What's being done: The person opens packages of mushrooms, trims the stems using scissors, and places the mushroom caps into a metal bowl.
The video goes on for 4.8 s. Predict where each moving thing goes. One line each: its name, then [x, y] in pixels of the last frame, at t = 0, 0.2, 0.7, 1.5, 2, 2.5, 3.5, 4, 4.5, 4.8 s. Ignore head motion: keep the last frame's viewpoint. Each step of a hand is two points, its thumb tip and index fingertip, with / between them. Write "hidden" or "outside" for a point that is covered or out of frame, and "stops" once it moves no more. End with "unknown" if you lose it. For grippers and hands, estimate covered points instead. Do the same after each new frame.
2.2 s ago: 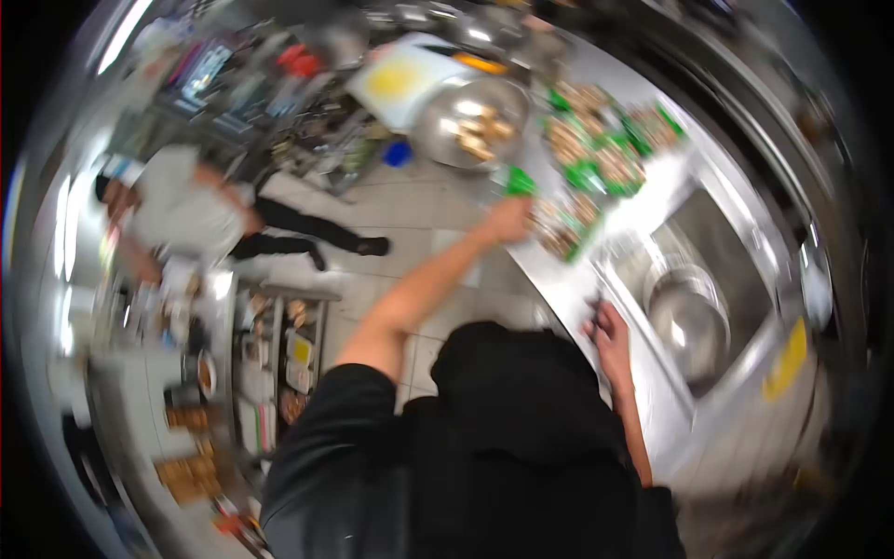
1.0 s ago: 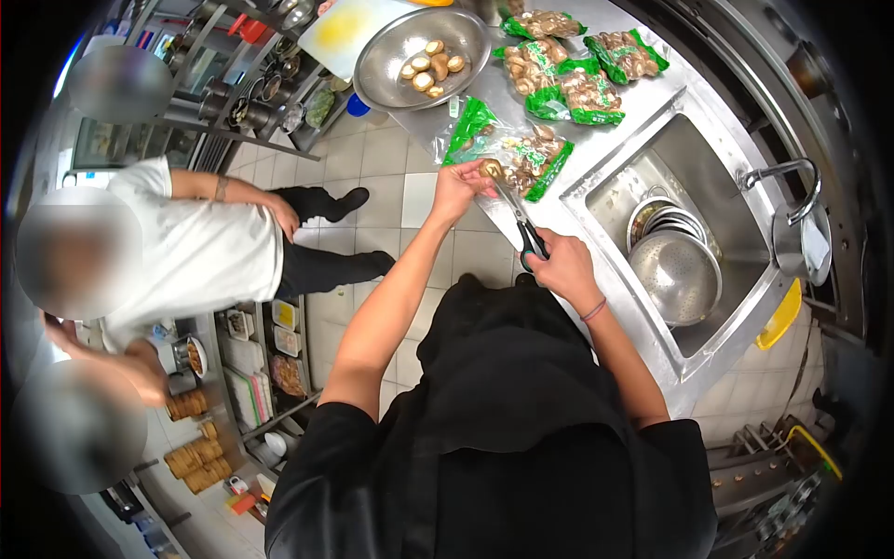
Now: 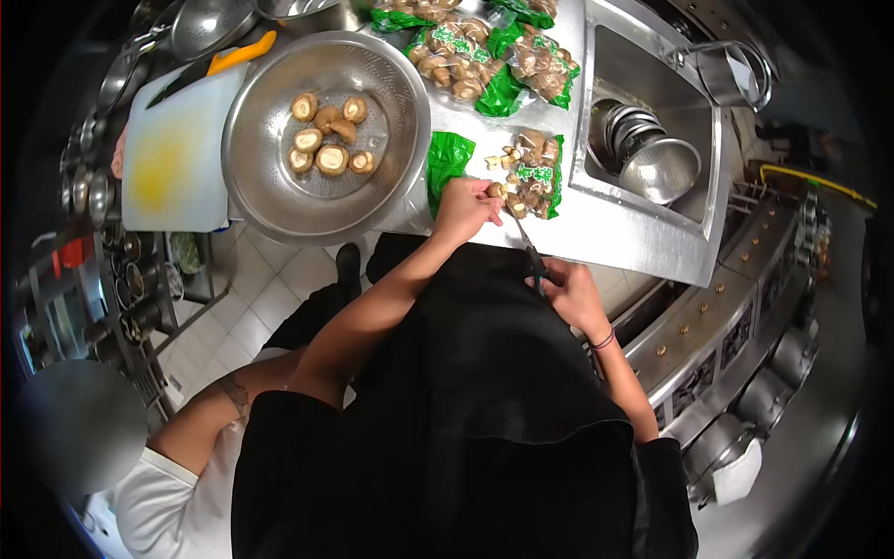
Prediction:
black-handled scissors: [532, 254] [556, 288] [601, 244] [598, 204] [577, 206] [544, 233] [293, 404] [282, 408] [480, 348] [638, 306]
brown mushroom: [496, 191] [489, 188] [370, 138] hidden hidden hidden hidden hidden hidden hidden
brown mushroom: hidden hidden hidden [520, 141] [473, 157] [494, 178] [287, 398] hidden hidden hidden
left hand: [500, 204]/[503, 190] [490, 201]/[492, 185] [388, 141]/[392, 110] [523, 157]/[525, 130] [472, 157]/[463, 138] [484, 178]/[483, 178] [276, 405]/[279, 380] [270, 414]/[274, 407] [322, 395]/[333, 384] [493, 183]/[505, 174]
right hand: [534, 280]/[538, 266] [545, 301]/[543, 290] [598, 278]/[593, 261] [608, 219]/[584, 226] [572, 228]/[572, 225] [554, 266]/[558, 252] [318, 421]/[311, 411] [295, 417]/[288, 397] [469, 365]/[474, 348] [623, 322]/[628, 307]

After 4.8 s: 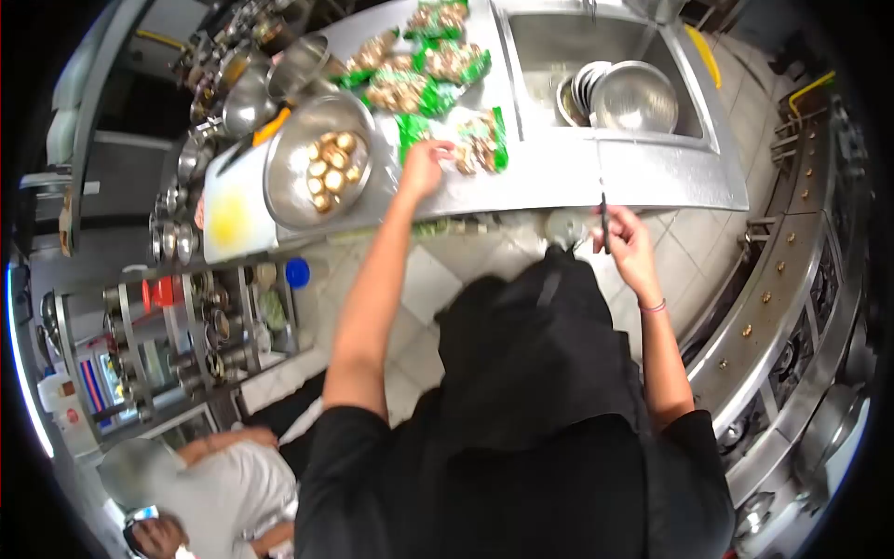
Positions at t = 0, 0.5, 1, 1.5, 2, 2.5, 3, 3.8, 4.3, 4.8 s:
black-handled scissors: [603, 207] [606, 180] [478, 166] [479, 167] [501, 180] [501, 177] [514, 143] [624, 158] [688, 229] [716, 244]
brown mushroom: hidden [473, 174] [424, 151] [404, 166] hidden hidden hidden hidden hidden hidden
brown mushroom: hidden hidden hidden hidden [434, 147] [446, 161] [388, 249] hidden hidden hidden
left hand: [439, 157]/[450, 148] [474, 185]/[471, 169] [436, 161]/[421, 141] [417, 172]/[401, 150] [439, 151]/[443, 140] [442, 155]/[455, 153] [387, 249]/[386, 243] [479, 284]/[486, 286] [626, 337]/[623, 341] [700, 358]/[695, 357]
right hand: [593, 230]/[593, 213] [602, 195]/[601, 182] [496, 192]/[501, 177] [486, 194]/[485, 171] [512, 205]/[507, 191] [522, 199]/[526, 193] [518, 169]/[511, 162] [638, 190]/[626, 173] [709, 246]/[695, 244] [738, 261]/[724, 258]

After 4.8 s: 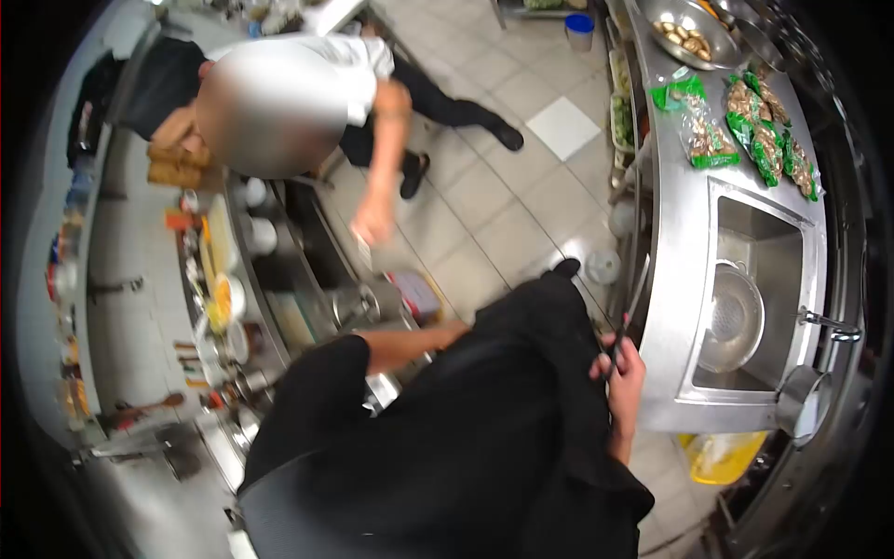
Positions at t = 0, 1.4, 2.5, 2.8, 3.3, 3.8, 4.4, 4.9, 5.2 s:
black-handled scissors: [624, 324] [343, 165] [256, 242] [254, 218] [338, 111] [646, 164] [695, 159] [711, 152] [702, 119]
brown mushroom: hidden hidden hidden hidden [286, 135] outside hidden hidden hidden
brown mushroom: hidden hidden hidden hidden hidden hidden hidden [718, 110] [707, 88]
left hand: [469, 349]/[469, 346] [326, 177]/[336, 176] [266, 243]/[269, 238] [257, 215]/[258, 211] [286, 128]/[291, 124] outside [709, 125]/[728, 131] [713, 109]/[733, 109] [705, 81]/[713, 86]
right hand: [602, 353]/[604, 340] [350, 175]/[351, 165] [256, 236]/[255, 239] [257, 214]/[253, 213] [328, 126]/[343, 126] [620, 155]/[640, 159] [667, 132]/[682, 152] [691, 137]/[706, 149] [689, 124]/[708, 129]

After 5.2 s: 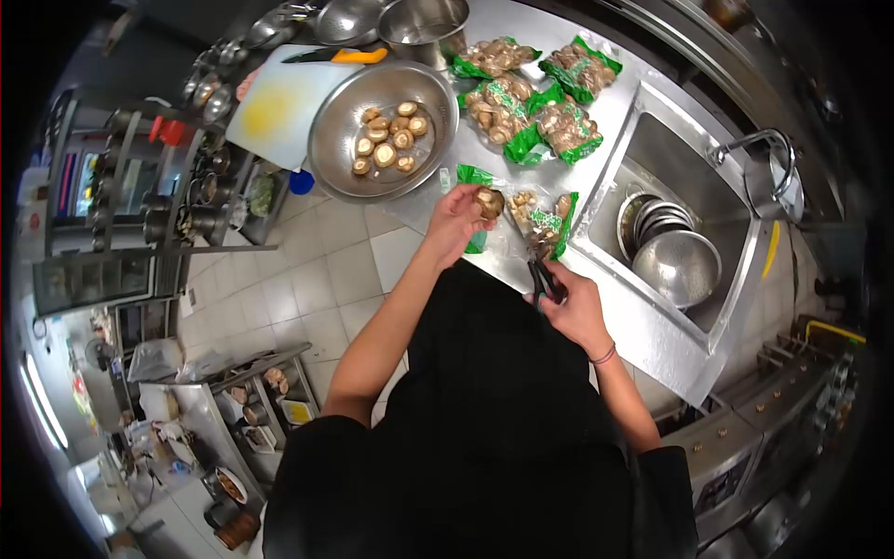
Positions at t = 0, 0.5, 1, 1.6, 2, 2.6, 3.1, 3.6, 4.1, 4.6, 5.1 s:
black-handled scissors: [534, 263] [531, 279] [565, 306] [595, 317] [561, 310] [532, 274] [534, 269] [528, 275] [543, 283] [576, 297] [559, 293]
opened green and clear mushroom bag: [520, 217] [520, 217] [520, 217] [517, 216] [521, 223] [499, 207] [513, 215] stops
brown mushroom: [489, 203] [494, 230] hidden hidden hidden hidden hidden hidden hidden hidden hidden
brown mushroom: hidden hidden hidden hidden [548, 223] [483, 197] [497, 209] [499, 212] [402, 167] hidden hidden
left hand: [481, 201]/[487, 187] [496, 228]/[493, 223] [518, 221]/[490, 219] [522, 224]/[541, 212] [544, 243]/[556, 217] [484, 214]/[491, 186] [498, 220]/[489, 188] [501, 231]/[489, 182] [419, 176]/[412, 149] [518, 248]/[529, 218] [532, 243]/[538, 215]
right hand: [536, 293]/[547, 262] [532, 311]/[542, 303] [557, 320]/[555, 312] [571, 333]/[576, 322] [541, 319]/[552, 308] [523, 303]/[534, 295] [532, 305]/[543, 288] [525, 310]/[533, 303] [532, 306]/[529, 303] [549, 315]/[555, 305] [539, 302]/[546, 294]

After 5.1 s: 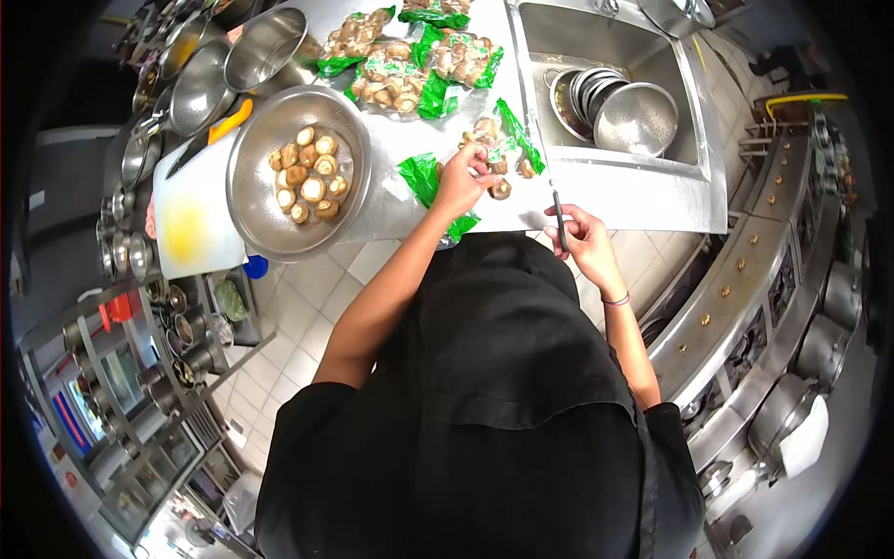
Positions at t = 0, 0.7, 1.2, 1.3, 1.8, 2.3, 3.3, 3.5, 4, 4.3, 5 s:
black-handled scissors: [557, 210] [543, 196] [508, 215] [506, 217] [566, 206] [586, 214] [510, 221] [550, 232] [629, 207] [550, 206] [507, 212]
brown mushroom: [478, 164] [445, 166] [449, 177] [450, 177] [315, 186] hidden hidden hidden hidden hidden hidden
brown mushroom: [499, 187] [499, 187] [499, 187] [499, 187] [499, 187] [502, 184] [465, 182] [356, 179] hidden hidden hidden
brown mushroom: [527, 166] [527, 166] [527, 166] [527, 166] [527, 166] [527, 166] [527, 166] [527, 166] [527, 166] [529, 176] [445, 166]
left hand: [500, 180]/[489, 151] [454, 181]/[433, 151] [457, 190]/[425, 158] [461, 192]/[430, 159] [334, 189]/[314, 163] [501, 195]/[503, 169] [468, 192]/[465, 168] [364, 184]/[357, 171] [469, 168]/[487, 159] [529, 180]/[521, 154] [453, 175]/[442, 153]
right hand: [546, 229]/[546, 217] [550, 228]/[551, 207] [524, 246]/[526, 226] [519, 247]/[527, 234] [562, 234]/[558, 225] [578, 229]/[577, 216] [521, 250]/[529, 243] [543, 253]/[542, 243] [617, 226]/[614, 216] [543, 215]/[541, 221] [523, 246]/[523, 228]

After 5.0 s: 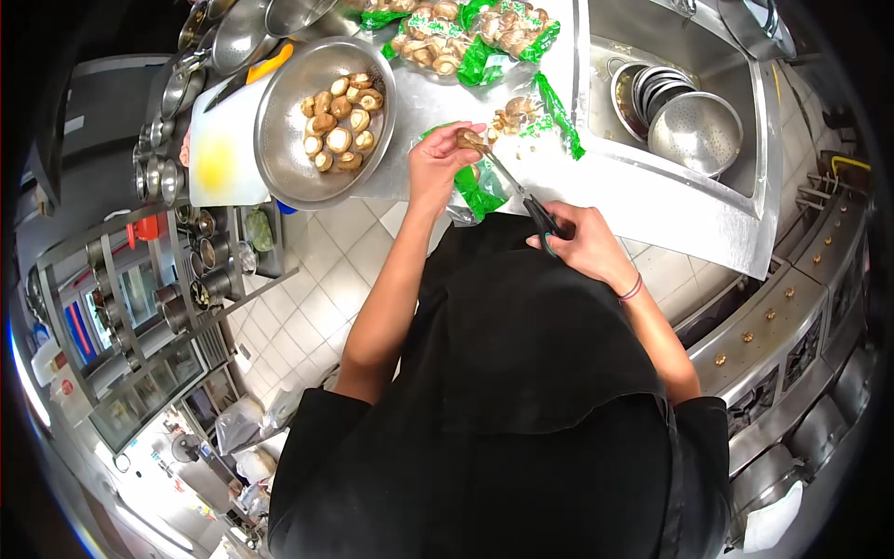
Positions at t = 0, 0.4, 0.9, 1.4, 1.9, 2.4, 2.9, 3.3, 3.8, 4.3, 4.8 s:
black-handled scissors: [528, 200] [544, 210] [623, 202] [615, 220] [604, 215] [547, 188] [539, 185] [580, 203] [513, 193] [412, 181] [483, 167]
opened green and clear mushroom bag: [506, 140] [506, 140] [511, 133] [507, 120] [521, 126] stops
brown mushroom: hidden hidden hidden hidden [516, 102] [495, 121] [511, 127] [409, 122] [468, 123] [358, 134] hidden
left hand: [476, 149]/[470, 123] [476, 164]/[465, 136] [503, 128]/[521, 110] [515, 94]/[508, 69] [520, 99]/[515, 88] [488, 131]/[485, 109] [517, 147]/[505, 117] [398, 134]/[398, 106] [464, 133]/[453, 111] [349, 146]/[344, 133] [389, 138]/[404, 117]
right hand: [537, 240]/[542, 220] [547, 243]/[550, 235] [611, 237]/[607, 218] [601, 258]/[601, 234] [592, 252]/[593, 231] [547, 228]/[558, 209] [533, 220]/[541, 220] [568, 229]/[563, 220] [505, 235]/[505, 208] [418, 220]/[425, 210] [473, 204]/[467, 186]

